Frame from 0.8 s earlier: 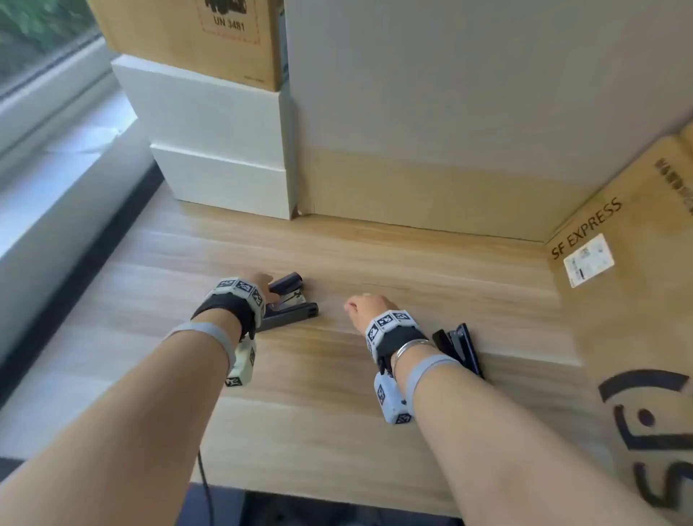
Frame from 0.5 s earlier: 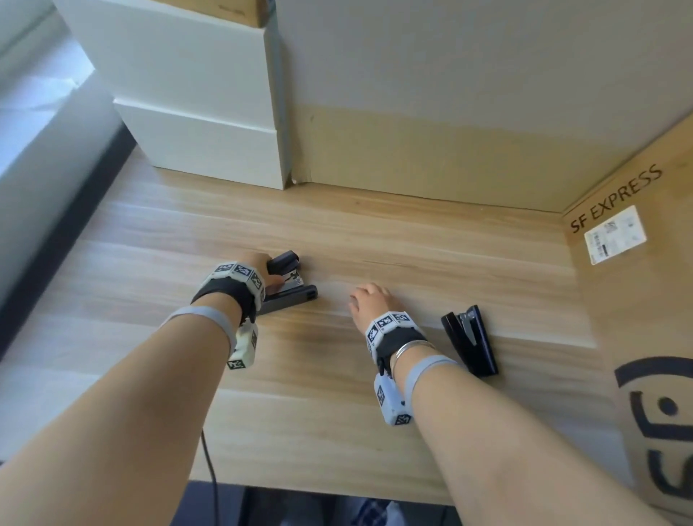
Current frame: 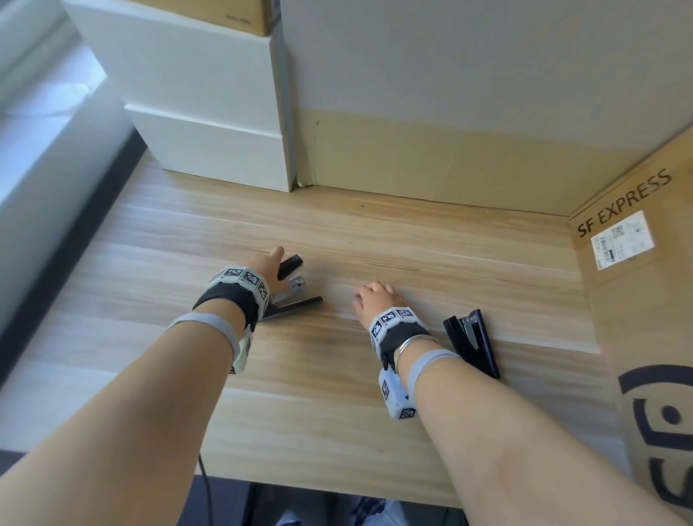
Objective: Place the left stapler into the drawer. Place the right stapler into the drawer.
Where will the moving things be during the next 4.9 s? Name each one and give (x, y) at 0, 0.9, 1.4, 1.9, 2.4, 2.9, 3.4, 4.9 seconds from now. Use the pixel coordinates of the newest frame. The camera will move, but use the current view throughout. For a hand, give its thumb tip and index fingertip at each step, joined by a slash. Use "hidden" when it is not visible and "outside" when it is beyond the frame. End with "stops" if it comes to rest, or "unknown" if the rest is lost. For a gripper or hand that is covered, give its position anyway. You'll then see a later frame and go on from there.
dark gray stapler: (290, 289) (263, 317) (68, 442) (72, 523) (126, 482) (145, 475) (135, 481) hidden
left hand: (286, 280)/(274, 263) (255, 334)/(245, 316) (39, 489)/(21, 477) outside (111, 510)/(96, 505) (131, 503)/(118, 494) (117, 502)/(105, 490) (316, 344)/(326, 338)
right hand: (357, 297)/(358, 291) (334, 318)/(333, 308) (226, 384)/(231, 363) (184, 412)/(179, 374) (181, 419)/(180, 377) (182, 419)/(180, 375) (180, 422)/(183, 377) (454, 359)/(471, 320)

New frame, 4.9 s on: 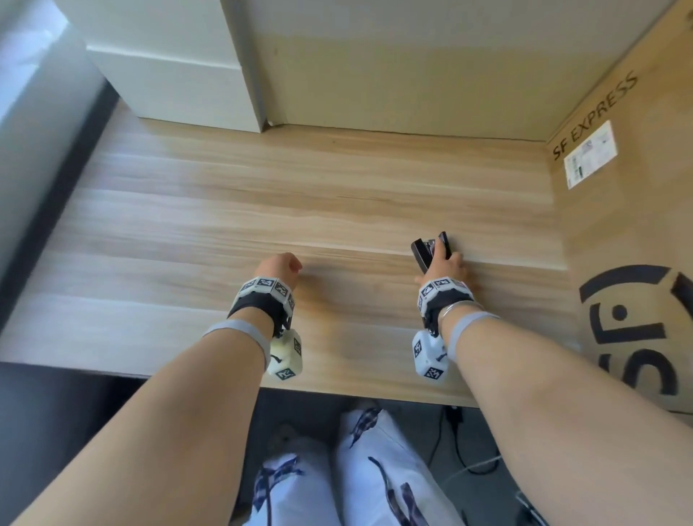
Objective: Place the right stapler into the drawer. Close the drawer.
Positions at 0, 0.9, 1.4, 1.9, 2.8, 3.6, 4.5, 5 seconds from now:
black stapler: (432, 254) (267, 292) (107, 418) (175, 422) (195, 421) stops
gray drawer with wooden front: (224, 435) (224, 435) (224, 435) (224, 435) (224, 435) (224, 435) (204, 434) (214, 401)
left hand: (287, 268)/(299, 266) (172, 318)/(196, 309) (47, 428)/(78, 408) (97, 440)/(116, 431) (134, 434)/(151, 424) (78, 474)/(101, 458) outside (122, 424)/(94, 454)
right hand: (421, 280)/(438, 243) (270, 316)/(275, 284) (103, 439)/(119, 413) (165, 424)/(188, 417) (187, 420)/(201, 427) (123, 378)/(119, 386) (209, 319)/(194, 293) (205, 322)/(192, 295)

